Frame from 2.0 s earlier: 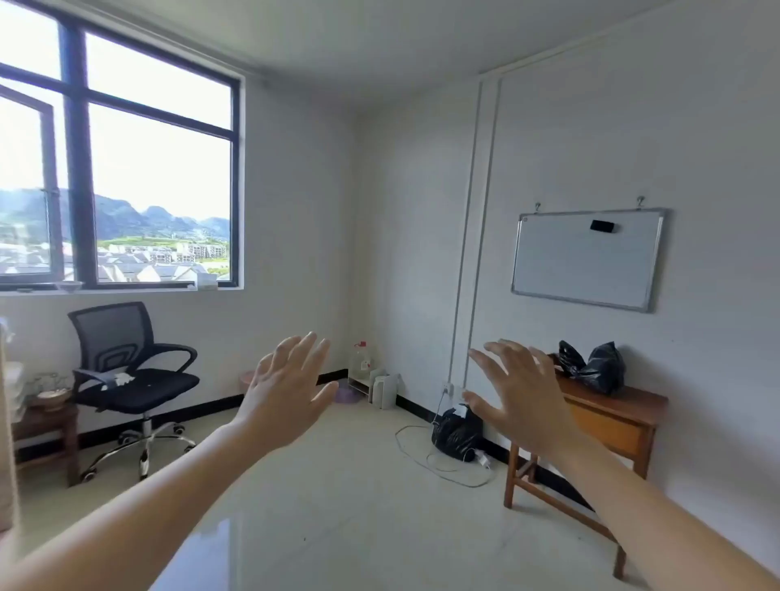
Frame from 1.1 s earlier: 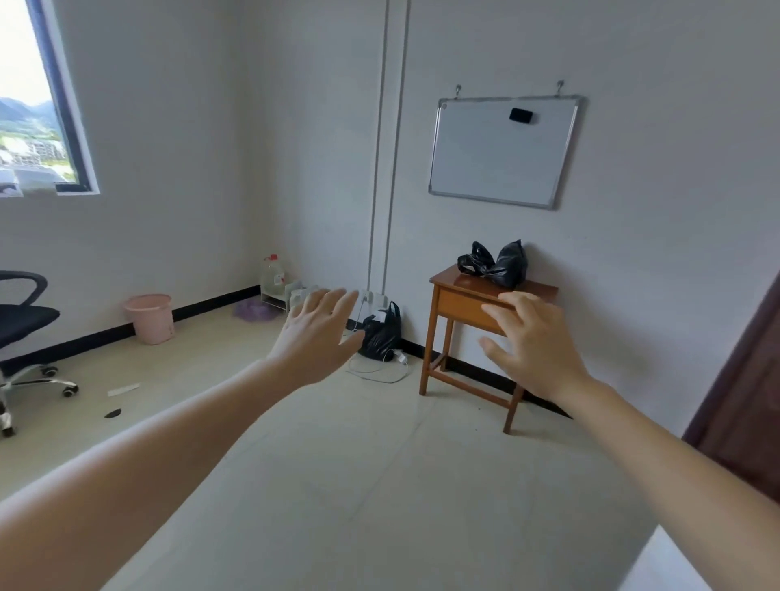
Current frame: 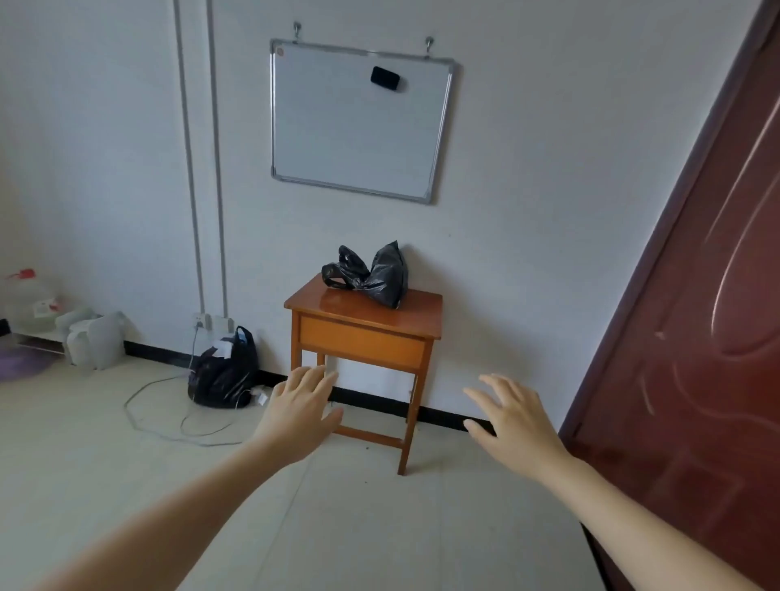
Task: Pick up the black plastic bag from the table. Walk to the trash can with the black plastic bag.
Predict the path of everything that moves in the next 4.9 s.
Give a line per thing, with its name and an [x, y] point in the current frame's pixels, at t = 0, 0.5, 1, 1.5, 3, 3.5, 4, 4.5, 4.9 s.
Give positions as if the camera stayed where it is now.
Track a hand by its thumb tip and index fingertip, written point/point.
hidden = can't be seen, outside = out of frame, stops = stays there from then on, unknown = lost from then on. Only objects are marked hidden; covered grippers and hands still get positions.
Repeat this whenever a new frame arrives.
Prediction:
black plastic bag: [369, 274] [369, 274] [369, 274] [369, 274] [366, 295] [323, 302] [253, 334] [179, 345] [109, 330]
left hand: [346, 401]/[338, 365] [410, 320]/[401, 301] [373, 286]/[363, 275] [384, 287]/[374, 280] [354, 301]/[350, 291] [332, 309]/[318, 309] [249, 334]/[236, 332] [166, 337]/[154, 339] [81, 336]/[69, 340]
right hand: [469, 419]/[471, 405] [486, 324]/[484, 322] [432, 291]/[430, 292] [416, 285]/[415, 289] [388, 293]/[382, 293] [334, 292]/[330, 293] [262, 305]/[256, 307] [196, 310]/[190, 312] [112, 290]/[96, 296]

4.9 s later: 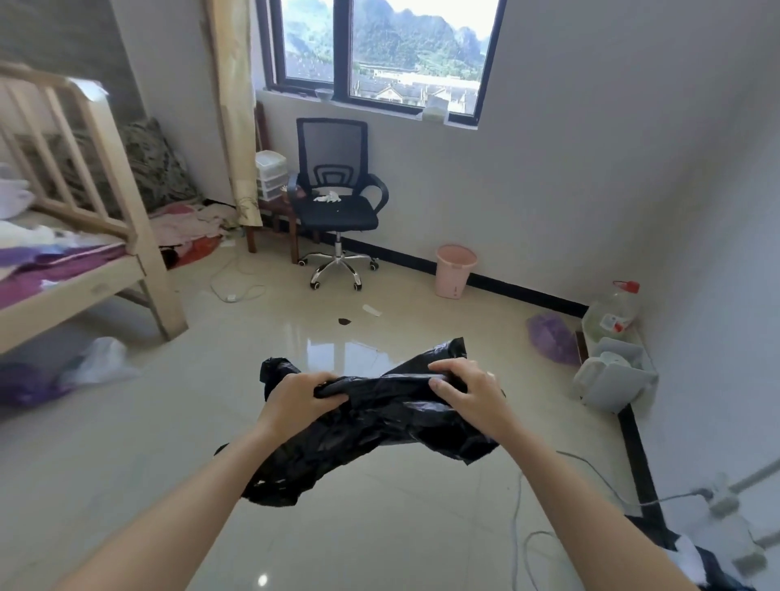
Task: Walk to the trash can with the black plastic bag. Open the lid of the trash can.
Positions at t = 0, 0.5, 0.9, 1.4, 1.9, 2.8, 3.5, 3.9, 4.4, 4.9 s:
black plastic bag: [372, 417] [408, 304] [472, 275] [496, 233] [472, 193] [478, 182] [459, 191] [451, 229] [443, 264] [445, 254]
left hand: [344, 393]/[342, 385] [397, 307]/[393, 304] [463, 284]/[457, 281] [473, 246]/[468, 249] [457, 210]/[453, 214] [459, 205]/[458, 204] [449, 213]/[446, 217] [440, 254]/[439, 250] [434, 285]/[434, 281] [443, 270]/[444, 262]
right hand: [425, 379]/[425, 367] [447, 325]/[438, 294] [504, 298]/[499, 286] [513, 255]/[508, 253] [489, 220]/[485, 219] [484, 213]/[480, 214] [473, 222]/[471, 224] [462, 254]/[460, 256] [447, 294]/[453, 293] [457, 269]/[456, 260]

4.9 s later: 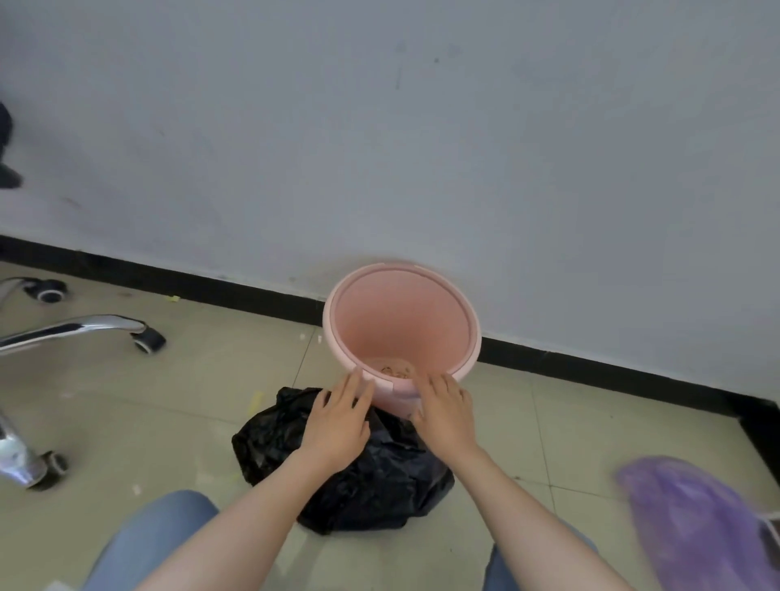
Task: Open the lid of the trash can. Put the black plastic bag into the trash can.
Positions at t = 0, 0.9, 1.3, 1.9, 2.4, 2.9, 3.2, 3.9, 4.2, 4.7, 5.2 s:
black plastic bag: [360, 473] [360, 473] [360, 473] [360, 473] [360, 473] [360, 473] [360, 473] [307, 537] [294, 574] [263, 541] [362, 419]
pink trash can ring lid: [402, 325] [415, 350] [418, 339] [404, 261] [399, 234] [395, 225] stops
left hand: [365, 421]/[365, 374] [365, 441]/[361, 378] [350, 498]/[351, 417] [337, 516]/[353, 444] [347, 499]/[346, 434] [351, 495]/[349, 419] [305, 459]/[294, 407] [300, 511]/[285, 452] [298, 550]/[290, 438] [309, 412]/[300, 349] [342, 273]/[338, 264]
right hand: [420, 406]/[413, 362] [426, 422]/[411, 396] [439, 403]/[428, 385] [449, 227]/[444, 214] [438, 241]/[438, 188] [417, 305]/[411, 265] [368, 395]/[356, 361] [397, 582]/[373, 552] [357, 533]/[341, 532] [336, 345]/[325, 353] [496, 333]/[498, 309]

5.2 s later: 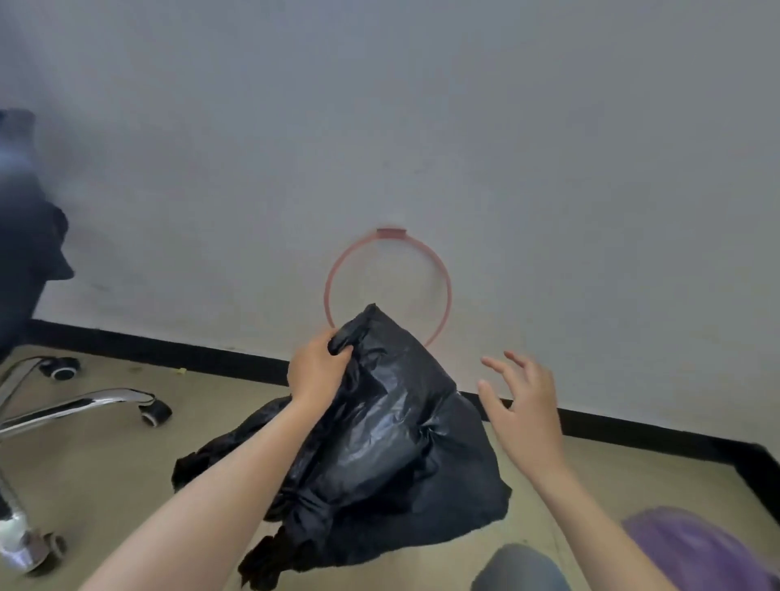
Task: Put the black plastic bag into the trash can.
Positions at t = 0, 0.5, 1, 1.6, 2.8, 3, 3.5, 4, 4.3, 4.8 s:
black plastic bag: [372, 453] [388, 479] [376, 502] [368, 503] [393, 464] [396, 461] [396, 422] [394, 434] [395, 429] [388, 425]
left hand: [347, 338]/[343, 330] [396, 414]/[376, 392] [364, 457]/[364, 421] [348, 483]/[313, 434] [371, 508]/[369, 437] [343, 496]/[370, 429] [356, 409]/[347, 365] [321, 434]/[339, 382] [329, 422]/[326, 372] [283, 409]/[243, 388]
right hand: [477, 382]/[477, 362] [460, 469]/[488, 466] [393, 476]/[391, 440] [394, 484]/[394, 485] [416, 447]/[402, 438] [404, 432]/[409, 402] [453, 409]/[440, 405] [436, 425]/[443, 430] [428, 486]/[419, 461] [508, 451]/[480, 431]

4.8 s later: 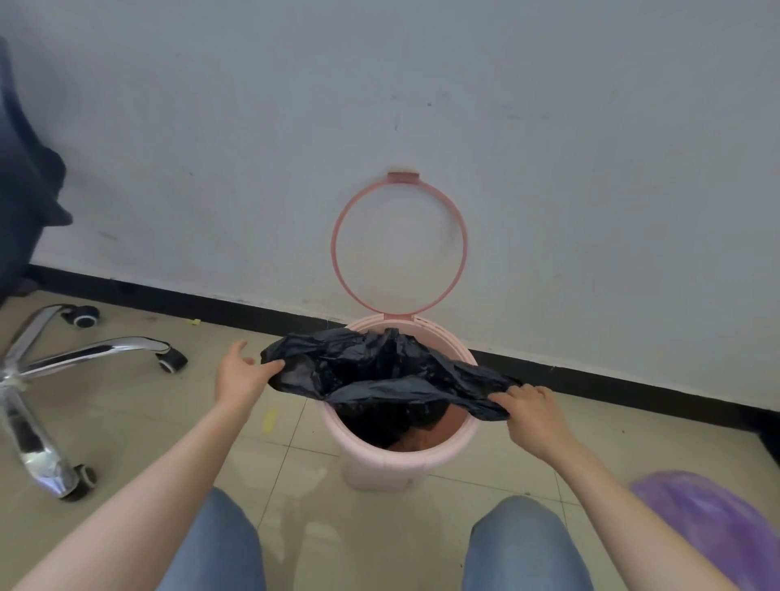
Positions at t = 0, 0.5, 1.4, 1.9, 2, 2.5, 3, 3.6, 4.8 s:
black plastic bag: [385, 380] [398, 387] [393, 407] [387, 405] [386, 404] [387, 405] [378, 430] [372, 430] [382, 437]
left hand: [284, 361]/[245, 339] [368, 412]/[377, 368] [401, 454]/[387, 436] [404, 444]/[392, 441] [405, 444]/[398, 429] [363, 409]/[350, 391] [300, 403]/[294, 396] [291, 410]/[288, 396] [317, 387]/[301, 372]
right hand: [515, 410]/[488, 390] [513, 431]/[496, 425] [497, 433]/[490, 433] [480, 388]/[485, 372] [472, 381]/[478, 372] [448, 414]/[459, 377] [453, 431]/[441, 387] [388, 491]/[387, 494] [416, 404]/[430, 387]

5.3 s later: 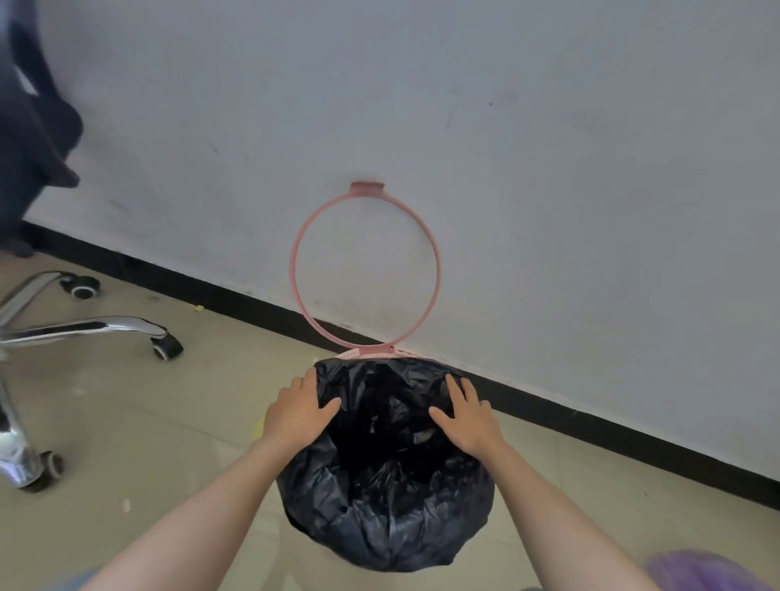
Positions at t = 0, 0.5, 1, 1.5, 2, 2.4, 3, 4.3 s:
black plastic bag: [386, 459] [386, 457] [381, 448] [385, 441] [385, 443] [385, 447] [388, 465] [382, 463]
left hand: [338, 395]/[313, 366] [345, 391]/[321, 373] [367, 376]/[339, 348] [341, 363]/[315, 331] [342, 560]/[347, 495] [324, 527]/[342, 511] [331, 505]/[333, 483] [342, 396]/[326, 366]
right hand: [429, 404]/[446, 371] [426, 386]/[435, 370] [401, 376]/[414, 342] [452, 378]/[454, 361] [454, 532]/[446, 503] [442, 513]/[442, 518] [469, 505]/[464, 503] [427, 394]/[448, 363]

